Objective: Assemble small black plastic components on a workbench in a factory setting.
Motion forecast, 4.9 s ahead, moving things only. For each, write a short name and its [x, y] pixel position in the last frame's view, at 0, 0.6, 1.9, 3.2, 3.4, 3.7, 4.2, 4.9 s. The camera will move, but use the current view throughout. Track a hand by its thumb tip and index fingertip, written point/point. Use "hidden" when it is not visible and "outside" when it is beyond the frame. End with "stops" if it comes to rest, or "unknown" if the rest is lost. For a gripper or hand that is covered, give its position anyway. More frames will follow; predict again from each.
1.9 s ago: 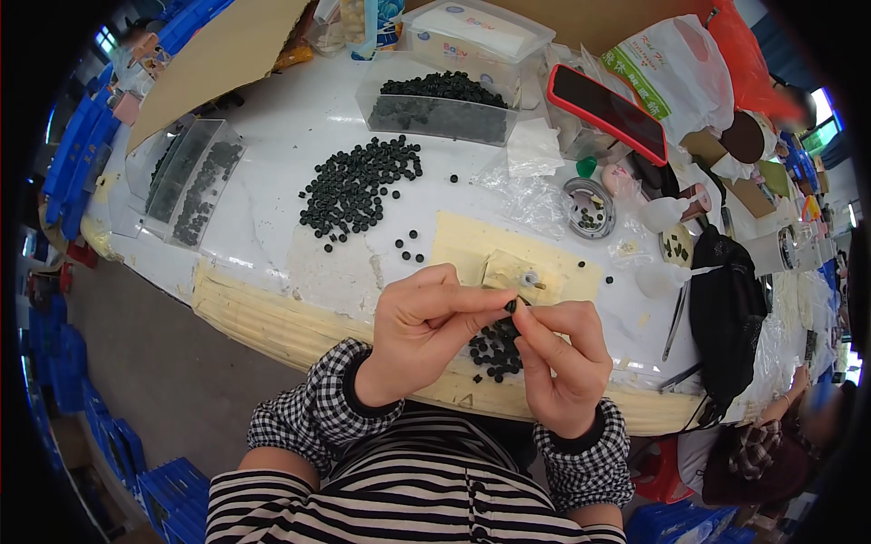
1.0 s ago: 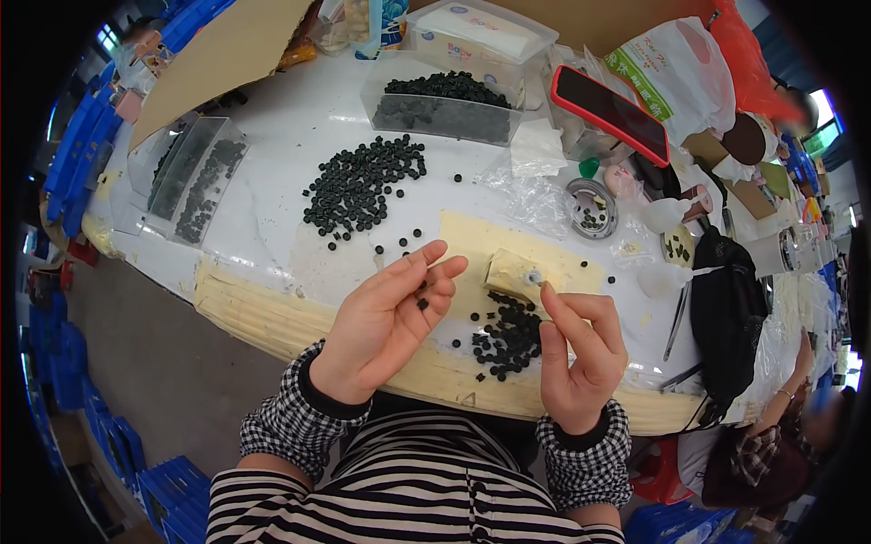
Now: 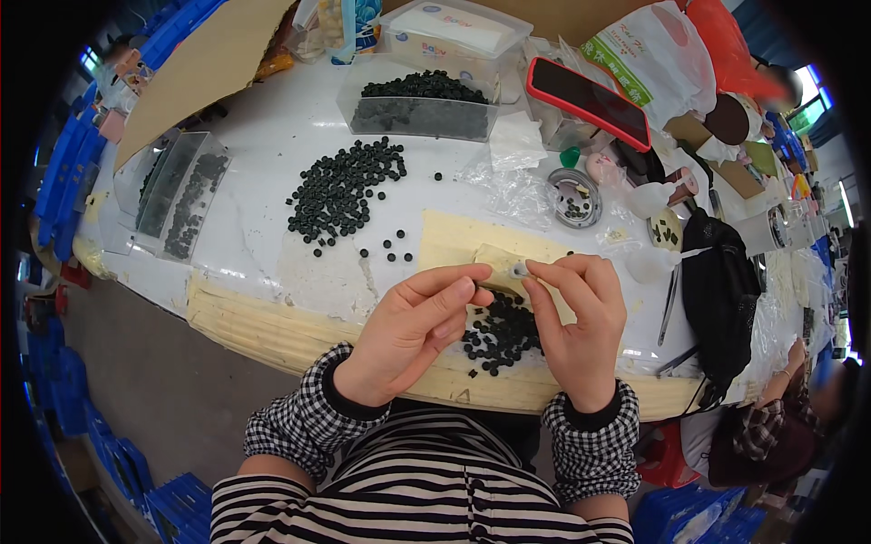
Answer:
thin glue needle with tan handle: [528, 273] [524, 301] [529, 272] stops
small black plastic component: [475, 286] [489, 299] [486, 295] [486, 296] stops
left hand: [461, 287]/[486, 268] [472, 297]/[498, 285] [466, 293]/[493, 283] [478, 309]/[477, 285] [478, 309]/[480, 288] [477, 315]/[481, 291] stops
right hand: [536, 284]/[543, 266] [540, 301]/[542, 289] [551, 290]/[562, 277] [498, 335]/[492, 299] [498, 334]/[492, 297] [497, 335]/[491, 298] stops

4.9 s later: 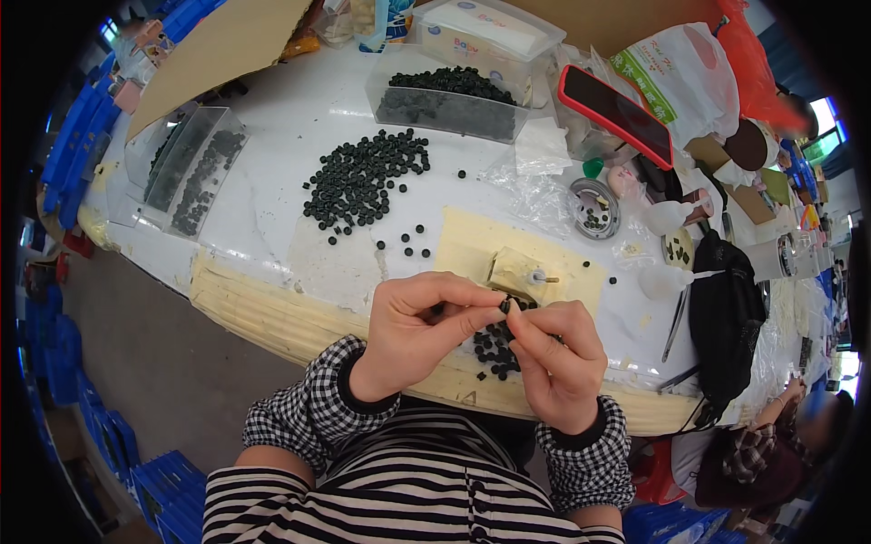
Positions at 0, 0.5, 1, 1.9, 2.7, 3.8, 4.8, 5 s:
thin glue needle with tan handle: [550, 279] [550, 279] [550, 279] [550, 279] [550, 279] [550, 279] [555, 315] [544, 316]
small black plastic component: [505, 306] [505, 305] [505, 306] [506, 308] [489, 288] [415, 246] stops
small black plastic component: hidden hidden hidden hidden hidden [483, 294] [500, 306] [498, 308]
left hand: [488, 317]/[496, 296] [489, 317]/[497, 297] [490, 318]/[498, 299] [489, 318]/[501, 298] [470, 299]/[476, 281] [466, 277]/[499, 280] [482, 300]/[507, 294] [477, 302]/[505, 292]

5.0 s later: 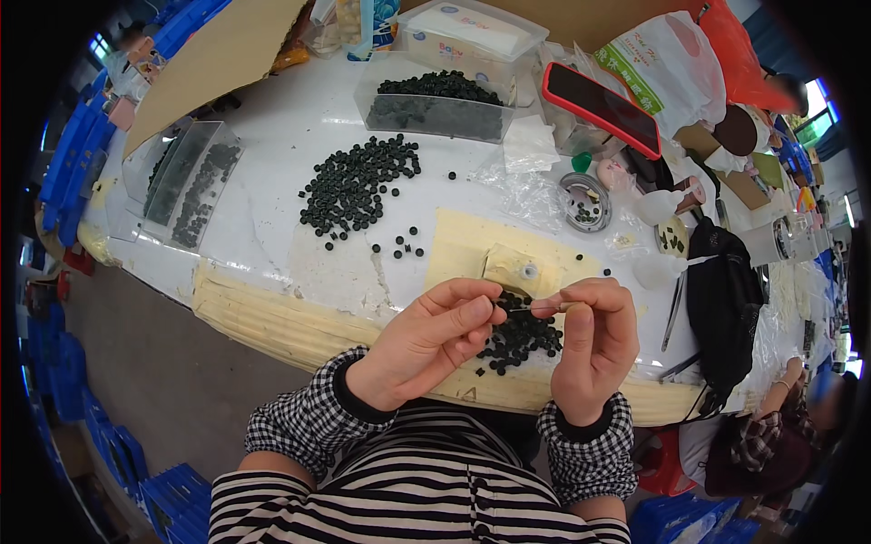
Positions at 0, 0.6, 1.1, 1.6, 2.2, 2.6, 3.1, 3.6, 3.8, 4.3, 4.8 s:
thin glue needle with tan handle: [536, 309] [535, 305] [529, 311] [528, 311] [541, 269] stops
small black plastic component: [493, 303] [498, 304] [496, 320] [495, 319] [488, 305] [498, 306] [511, 308] [504, 295] stops
left hand: [472, 298]/[499, 288] [477, 292]/[509, 297] [482, 297]/[508, 326] [481, 300]/[507, 323] [479, 291]/[499, 309] [489, 304]/[501, 307] [498, 318]/[506, 294] [492, 310]/[497, 285] stops
right hand: [569, 308]/[563, 295] [562, 305]/[556, 292] [551, 310]/[544, 297] [552, 309]/[545, 296] [544, 276]/[555, 253] [505, 320]/[510, 301] [511, 318]/[522, 298] [512, 323]/[513, 292] stops

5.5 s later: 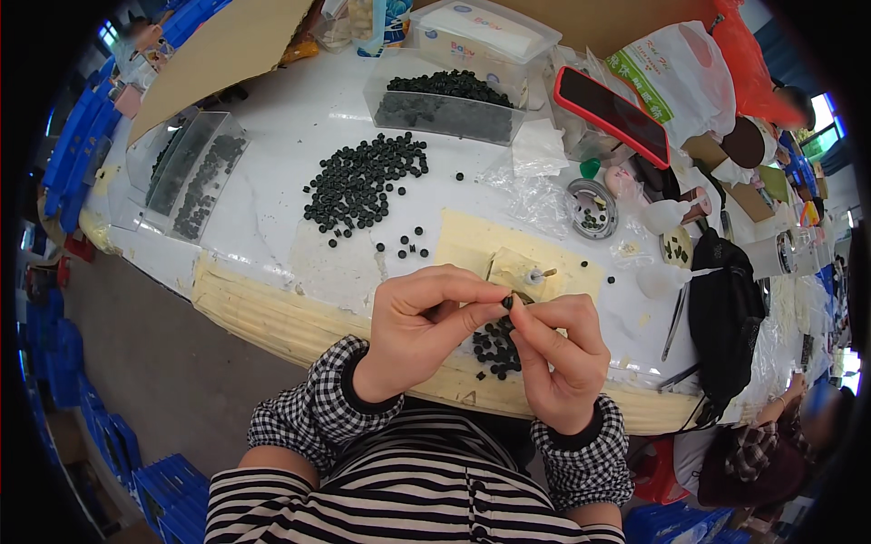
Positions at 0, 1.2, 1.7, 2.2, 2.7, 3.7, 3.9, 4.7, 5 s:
small black plastic component: [508, 302] [506, 302] [506, 303] [505, 309] [507, 308] [504, 311] [505, 310] [427, 243] [427, 243]
right hand: [510, 332]/[510, 303] [510, 335]/[511, 303] [513, 335]/[510, 302] [512, 338]/[506, 308] [515, 337]/[509, 307] [512, 340]/[508, 311] [512, 339]/[507, 309] [534, 320]/[539, 289] [556, 309]/[562, 286]

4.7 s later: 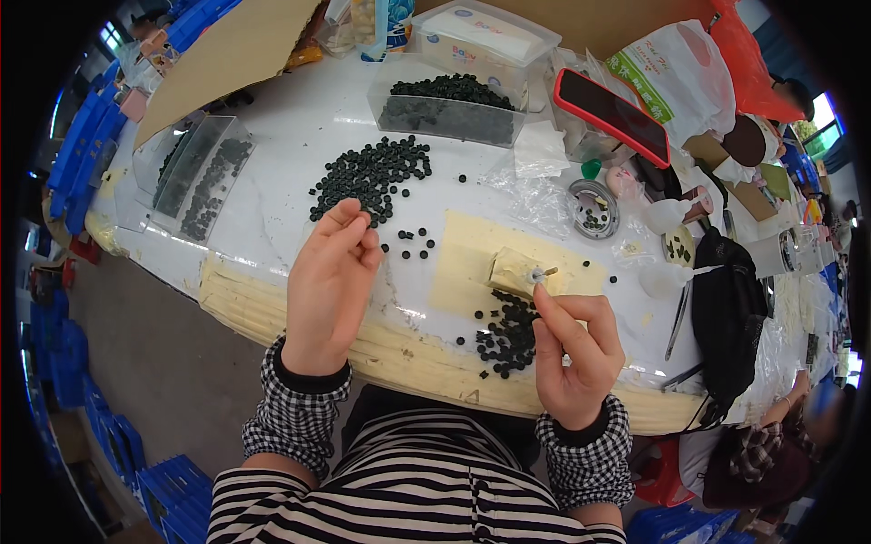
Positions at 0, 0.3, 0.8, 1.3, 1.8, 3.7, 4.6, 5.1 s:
small black plastic component: [423, 254] [423, 254] [423, 254] [423, 254] [487, 309] [480, 335] [490, 330] [451, 285]
left hand: [367, 230]/[367, 207] [359, 224]/[376, 215] [359, 224]/[378, 214] [421, 264]/[418, 244] [480, 321]/[487, 294] [480, 334]/[486, 316] [486, 330]/[494, 312] [449, 293]/[449, 278]
right hand: [535, 318]/[539, 287] [557, 307]/[562, 284] [570, 293]/[572, 284] [562, 303]/[565, 294] [509, 337]/[509, 310] [520, 331]/[524, 303] [518, 330]/[522, 303] [538, 326]/[542, 298]

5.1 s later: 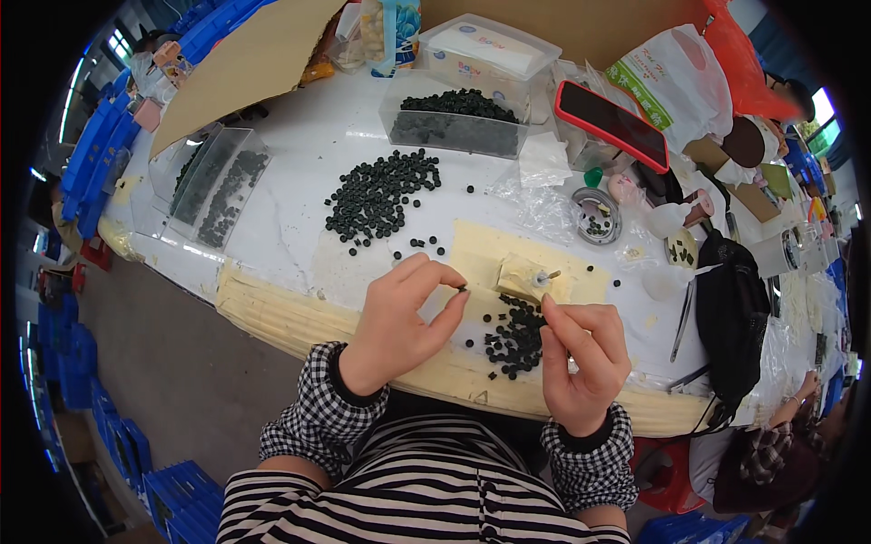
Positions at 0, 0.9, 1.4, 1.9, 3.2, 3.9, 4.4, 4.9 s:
thin glue needle with tan handle: [551, 275] [551, 275] [551, 275] [574, 284] [571, 292] [551, 281] stops
small black plastic component: hidden [487, 295] [502, 300] [502, 298] [508, 301] [507, 299] [510, 303] [508, 306]
left hand: [459, 296]/[459, 282] [461, 282]/[498, 284] [482, 291]/[513, 281] [483, 294]/[511, 285] [492, 299]/[518, 290] [494, 310]/[498, 277] [493, 317]/[502, 296] [492, 318]/[500, 301]
right hand: [544, 327]/[547, 298] [566, 321]/[572, 291] [568, 285]/[575, 266] [588, 289]/[595, 279] [589, 291]/[589, 286] [530, 326]/[531, 293] [521, 331]/[518, 299] [515, 334]/[510, 304]

